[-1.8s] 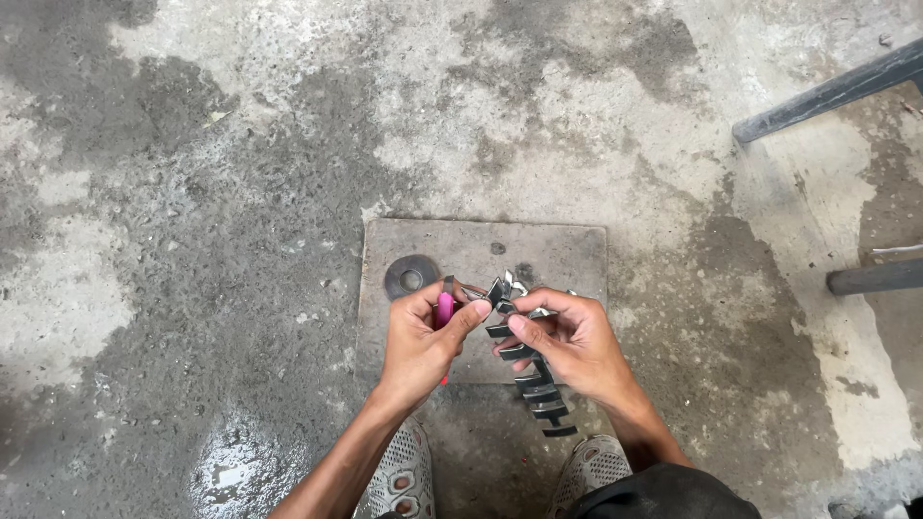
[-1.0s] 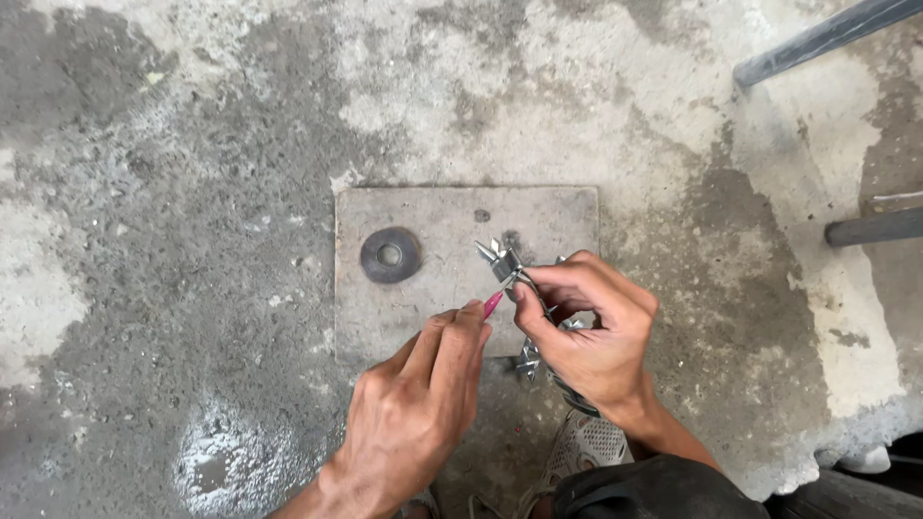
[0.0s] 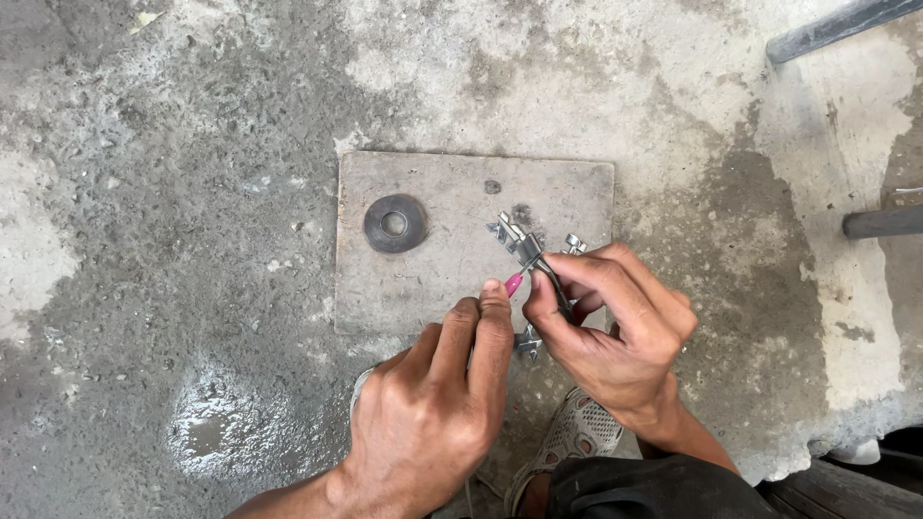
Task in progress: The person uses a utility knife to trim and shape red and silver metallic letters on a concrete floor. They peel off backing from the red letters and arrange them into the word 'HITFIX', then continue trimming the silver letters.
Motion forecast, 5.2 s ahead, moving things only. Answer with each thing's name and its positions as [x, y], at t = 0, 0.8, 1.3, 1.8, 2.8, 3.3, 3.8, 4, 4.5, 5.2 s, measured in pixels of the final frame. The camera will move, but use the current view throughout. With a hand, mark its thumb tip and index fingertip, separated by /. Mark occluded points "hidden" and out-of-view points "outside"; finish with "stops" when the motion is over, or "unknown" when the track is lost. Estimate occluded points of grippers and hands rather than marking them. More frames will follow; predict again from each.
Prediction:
pink utility knife: [512, 285] [503, 284] [524, 301] [514, 288] [511, 286] [494, 338] [441, 259] [460, 266] [519, 303] [534, 281]
chrome letter emblem with red tape backing: [560, 298] [545, 297] [540, 282] [546, 279] [563, 305] [582, 292] [564, 312] [547, 334] [541, 310] [554, 311]
left hand: [482, 335]/[487, 288] [463, 339]/[473, 291] [482, 340]/[494, 297] [478, 339]/[488, 293] [472, 350]/[480, 288] [481, 342]/[492, 316] [498, 269]/[498, 269] [516, 270]/[512, 269] [504, 329]/[504, 278] [509, 353]/[522, 297]
right hand: [535, 272]/[548, 250] [526, 272]/[530, 255] [542, 269]/[557, 245] [537, 270]/[551, 250] [537, 270]/[546, 256] [555, 258]/[561, 268] [541, 303]/[571, 272] [539, 290]/[541, 259] [566, 268]/[570, 254] [563, 284]/[582, 271]

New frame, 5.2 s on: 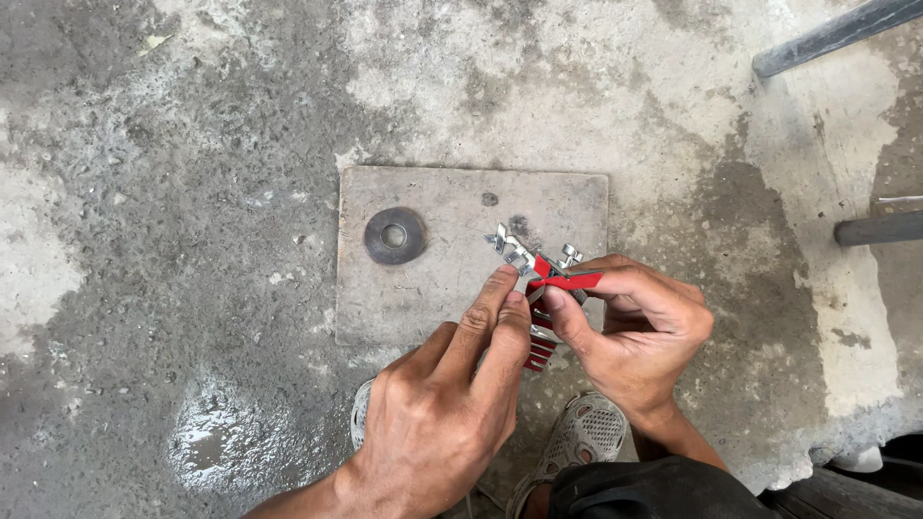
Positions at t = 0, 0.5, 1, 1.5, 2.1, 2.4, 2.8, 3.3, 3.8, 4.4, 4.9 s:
pink utility knife: [522, 285] [520, 286] [519, 287] [517, 285] [527, 294] [464, 320] [500, 328] [496, 322] [471, 314] [492, 317] [339, 280]
chrome letter emblem with red tape backing: [542, 314] [540, 316] [540, 317] [538, 314] [549, 295] [524, 320] [531, 326] [540, 333] [536, 332] [533, 341] [517, 345]
left hand: [500, 354]/[510, 300] [496, 352]/[509, 298] [493, 354]/[509, 298] [492, 351]/[508, 297] [489, 347]/[494, 302] [492, 302]/[493, 279] [513, 322]/[518, 278] [519, 314]/[519, 285] [503, 311]/[507, 271] [513, 314]/[509, 278] [371, 255]/[375, 284]
right hand: [551, 288]/[568, 276] [551, 289]/[566, 278] [547, 291]/[563, 278] [547, 288]/[561, 278] [544, 288]/[556, 275] [542, 279]/[552, 271] [538, 285]/[546, 274] [533, 290]/[541, 274] [527, 288]/[535, 275] [522, 297]/[528, 273] [534, 302]/[535, 287]

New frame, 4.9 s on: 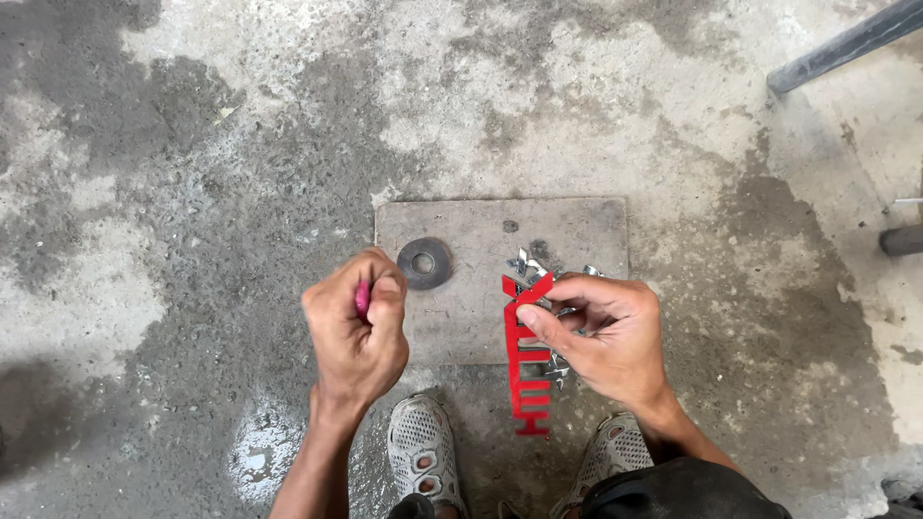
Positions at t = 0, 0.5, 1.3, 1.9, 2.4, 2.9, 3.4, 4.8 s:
pink utility knife: [362, 298] [447, 317] [466, 328] [465, 344] [434, 290] [423, 276] [432, 335] [456, 319]
chrome letter emblem with red tape backing: [519, 353] [509, 366] [536, 307] [538, 320] [446, 186] [549, 231] [490, 281] [478, 277]
left hand: [388, 277]/[392, 301] [501, 320]/[499, 312] [505, 325]/[506, 308] [483, 315]/[500, 305] [484, 270]/[483, 265] [458, 275]/[443, 258] [430, 342]/[424, 340] [457, 330]/[452, 326]
right hand: [533, 314]/[533, 300] [537, 316]/[534, 305] [532, 317]/[531, 300] [528, 327]/[535, 315] [495, 302]/[517, 297] [521, 270]/[517, 266] [468, 294]/[472, 296] [459, 304]/[461, 286]

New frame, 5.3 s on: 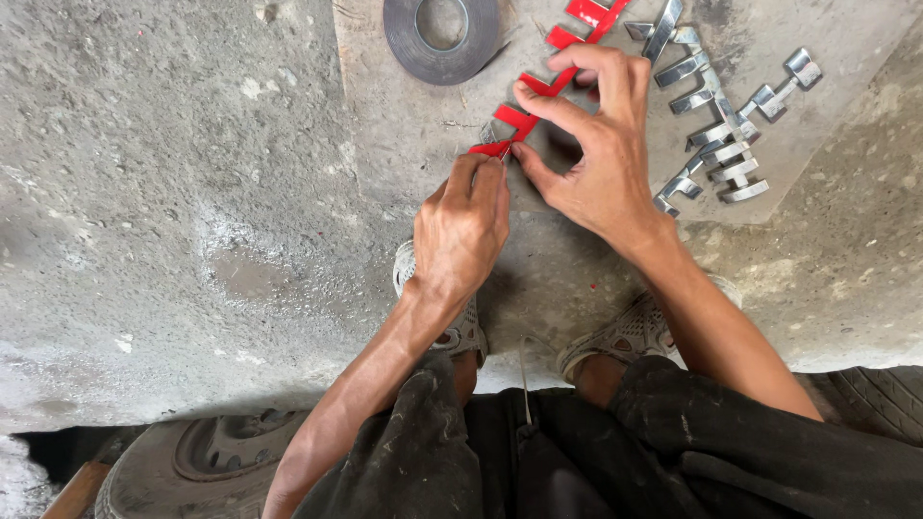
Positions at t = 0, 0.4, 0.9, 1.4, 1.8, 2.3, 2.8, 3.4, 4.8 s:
pink utility knife: [505, 156] [505, 156] [505, 155] [501, 161] [497, 164] [447, 180] [448, 158] [466, 166] [468, 167]
chrome letter emblem with red tape backing: [555, 79] [556, 78] [560, 71] [562, 66] [561, 68] [564, 67] [579, 71] [589, 91] [589, 94]
left hand: [502, 178]/[494, 171] [502, 182]/[494, 172] [503, 179]/[497, 175] [500, 187]/[492, 186] [499, 191]/[492, 185] [476, 167]/[453, 143] [498, 161]/[495, 162] [514, 174]/[509, 182] [520, 173]/[509, 183]
right hand: [525, 151]/[519, 100] [521, 152]/[520, 104] [514, 149]/[520, 103] [515, 148]/[516, 97] [516, 151]/[518, 97] [516, 153]/[524, 137] [531, 183]/[533, 169] [535, 199]/[537, 191] [547, 194]/[556, 185]

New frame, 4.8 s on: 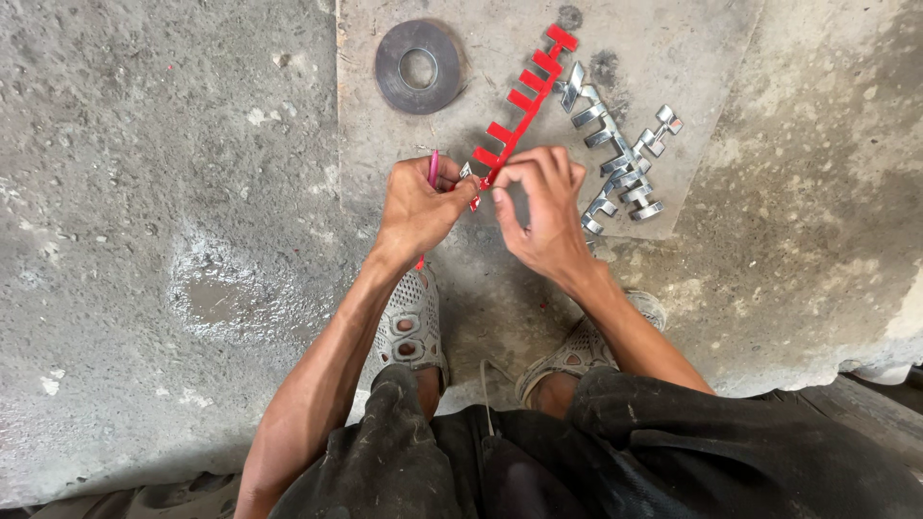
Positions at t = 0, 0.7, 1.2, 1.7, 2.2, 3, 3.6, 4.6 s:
pink utility knife: [433, 174] [448, 183] [453, 186] [456, 201] [424, 190] [466, 252] [470, 267] [484, 304]
chrome letter emblem with red tape backing: [522, 117] [535, 124] [543, 109] [540, 111] [489, 78] [718, 31] [774, 7] [716, 130]
left hand: [474, 180]/[465, 189] [486, 190]/[480, 202] [491, 187]/[487, 196] [495, 191]/[490, 204] [476, 177]/[475, 189] [554, 244]/[547, 239] [566, 258]/[556, 250] [570, 325]/[580, 325]
right hand: [495, 192]/[501, 181] [494, 205]/[501, 194] [504, 201]/[506, 183] [513, 195]/[521, 193] [522, 221]/[524, 219] [520, 297]/[522, 274] [513, 316]/[510, 286] [639, 260]/[637, 273]

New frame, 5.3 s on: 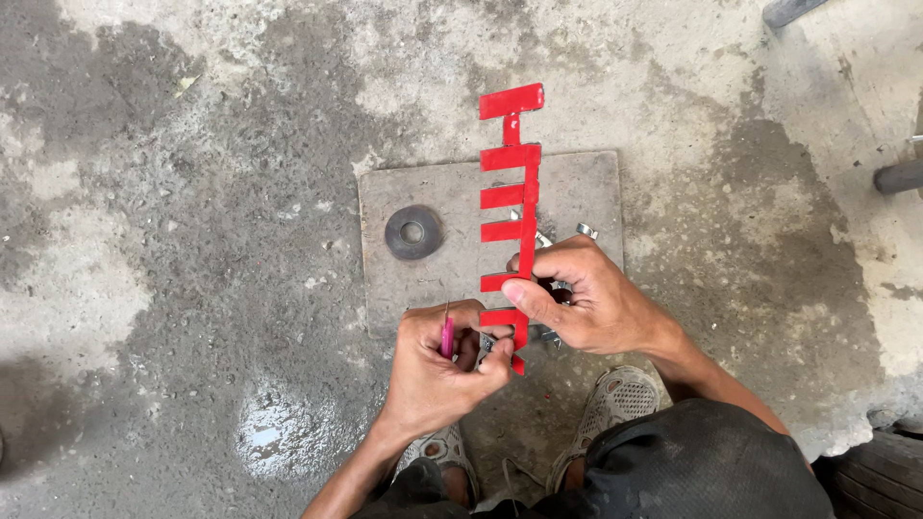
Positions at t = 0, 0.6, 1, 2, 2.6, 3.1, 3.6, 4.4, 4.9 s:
pink utility knife: [447, 339] [441, 336] [446, 327] hidden [321, 187] [356, 227] [410, 305] [416, 271] [414, 320]
chrome letter emblem with red tape backing: [519, 231] [514, 227] [513, 223] [625, 53] [632, 73] [482, 117] [484, 194] [686, 331] [552, 325]
left hand: [505, 344]/[498, 352] [499, 337]/[506, 337] [500, 321]/[504, 329] [417, 356]/[464, 339] [362, 138]/[354, 98] [370, 158]/[362, 152] [409, 260]/[409, 263] [412, 270]/[414, 265] [451, 312]/[438, 301]
right hand: [508, 294]/[530, 316] [503, 288]/[517, 305] [504, 275]/[521, 295] [637, 64]/[664, 104] [663, 134]/[698, 150] [582, 134]/[557, 158] [547, 157]/[528, 145] [622, 235]/[624, 250] [539, 282]/[500, 289]

